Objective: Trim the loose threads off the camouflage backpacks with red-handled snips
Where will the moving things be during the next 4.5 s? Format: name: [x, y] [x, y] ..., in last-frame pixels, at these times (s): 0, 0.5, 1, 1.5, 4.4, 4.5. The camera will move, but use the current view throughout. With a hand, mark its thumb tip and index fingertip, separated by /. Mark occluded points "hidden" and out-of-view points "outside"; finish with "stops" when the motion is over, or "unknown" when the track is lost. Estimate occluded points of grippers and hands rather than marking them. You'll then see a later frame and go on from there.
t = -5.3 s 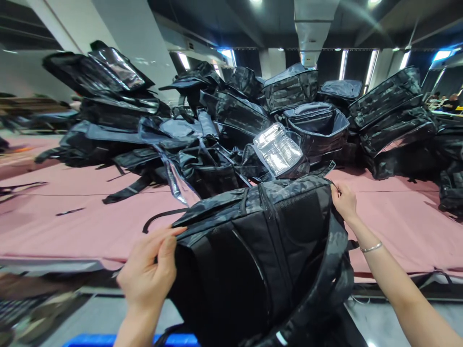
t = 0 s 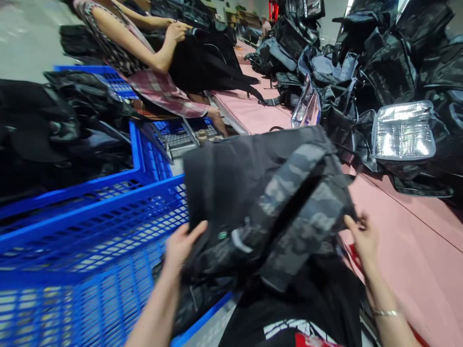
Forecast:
camouflage backpack with shoulder straps: [268, 207] [142, 258] [188, 259] [209, 260] outside outside
red-handled snips: [358, 236] [320, 250] [294, 260] [297, 260] [378, 252] [383, 259]
right hand: [348, 218]/[351, 215] [267, 238]/[267, 238] [284, 250]/[284, 251] [286, 248]/[286, 250] [380, 253]/[378, 252] [385, 257]/[380, 256]

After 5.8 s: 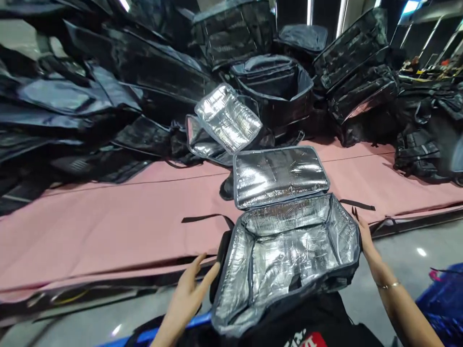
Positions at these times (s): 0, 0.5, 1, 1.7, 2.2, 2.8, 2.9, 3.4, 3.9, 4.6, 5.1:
camouflage backpack with open foil-lined lid: [284, 236] [280, 231] [271, 229] [272, 229] [271, 230] [282, 225] [283, 225] [273, 227] stops
red-handled snips: [356, 217] [358, 230] [346, 226] [292, 258] [296, 269] [290, 272] [291, 273] [293, 258] [290, 261] stops
right hand: [351, 216]/[346, 215] [346, 228]/[343, 220] [337, 224]/[335, 216] [291, 261]/[290, 256] [297, 270]/[294, 269] [288, 273]/[289, 273] [288, 273]/[288, 276] [295, 261]/[292, 254] [293, 264]/[290, 259] [295, 261]/[291, 259] [293, 264]/[288, 259]

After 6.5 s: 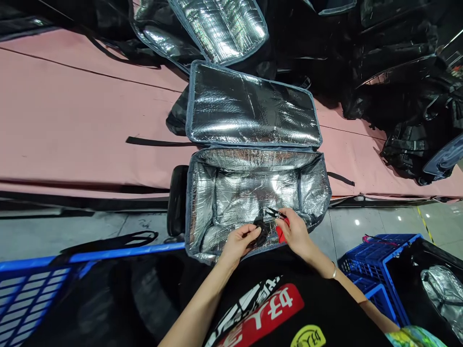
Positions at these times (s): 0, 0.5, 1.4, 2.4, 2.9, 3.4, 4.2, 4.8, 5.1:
camouflage backpack with open foil-lined lid: [253, 175] [254, 176] [253, 178] [251, 182] [249, 198] [243, 197] [242, 197] [244, 199] [245, 202]
red-handled snips: [279, 219] [275, 230] [271, 227] [285, 209] [295, 198] [299, 206] [302, 205] [292, 208] [291, 206]
left hand: [263, 231]/[258, 236] [264, 233]/[260, 236] [258, 230]/[259, 232] [256, 219]/[252, 225] [259, 183]/[260, 194] [260, 194]/[264, 204] stops
right hand: [278, 221]/[276, 213] [277, 227]/[273, 225] [259, 228]/[261, 224] unknown

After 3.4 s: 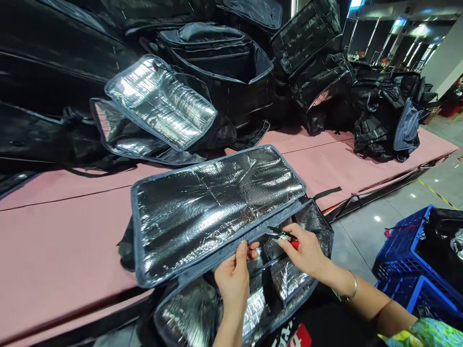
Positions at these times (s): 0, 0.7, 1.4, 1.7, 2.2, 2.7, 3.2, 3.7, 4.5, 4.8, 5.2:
camouflage backpack with open foil-lined lid: [231, 253] [231, 254] [234, 254] [235, 257] [240, 254] [242, 252] [243, 252] [241, 253] [242, 252] [242, 250] [238, 248]
red-handled snips: [285, 237] [289, 234] [280, 242] [278, 240] [277, 226] [276, 221] [255, 257] [256, 255] [258, 256] [263, 247] [280, 215]
left hand: [245, 243]/[255, 250] [246, 245]/[256, 251] [247, 244]/[256, 248] [247, 244]/[257, 249] [249, 243]/[259, 249] [214, 256]/[225, 260] [221, 259]/[233, 264] [222, 259]/[233, 264] [224, 259]/[235, 261] [223, 259]/[234, 260] [224, 257]/[233, 258]
right hand: [281, 242]/[282, 236] [286, 237]/[287, 232] [277, 247]/[277, 240] [275, 245]/[275, 240] [267, 232]/[272, 221] [267, 230]/[272, 220] [251, 261]/[251, 251] [251, 260]/[252, 251] [251, 260]/[251, 256] [257, 251]/[258, 247] [277, 217]/[274, 217]

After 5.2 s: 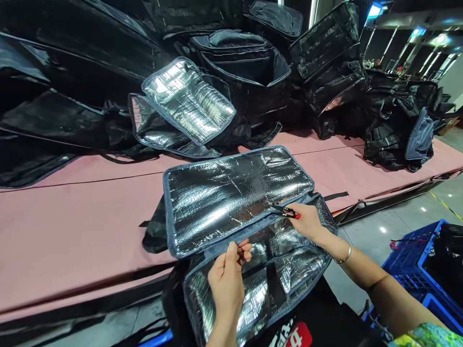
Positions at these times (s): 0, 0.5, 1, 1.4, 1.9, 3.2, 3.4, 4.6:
camouflage backpack with open foil-lined lid: [247, 239] [246, 235] [245, 239] [245, 240] [246, 242] [244, 239] [243, 239] [246, 226]
red-handled snips: [288, 212] [281, 205] [279, 205] [277, 206] [279, 207] [285, 200] [284, 202] [322, 219]
left hand: [236, 245]/[243, 247] [261, 218]/[262, 218] [257, 217]/[258, 224] [256, 218]/[257, 226] [256, 218]/[257, 227] [256, 218]/[257, 227] [256, 218]/[257, 227] [251, 235]/[257, 229]
right hand: [285, 214]/[282, 213] [275, 209]/[277, 208] [282, 205]/[280, 200] [282, 203]/[279, 202] [281, 209]/[281, 204] [288, 201]/[285, 202] [285, 201]/[284, 204] [324, 208]/[316, 208]

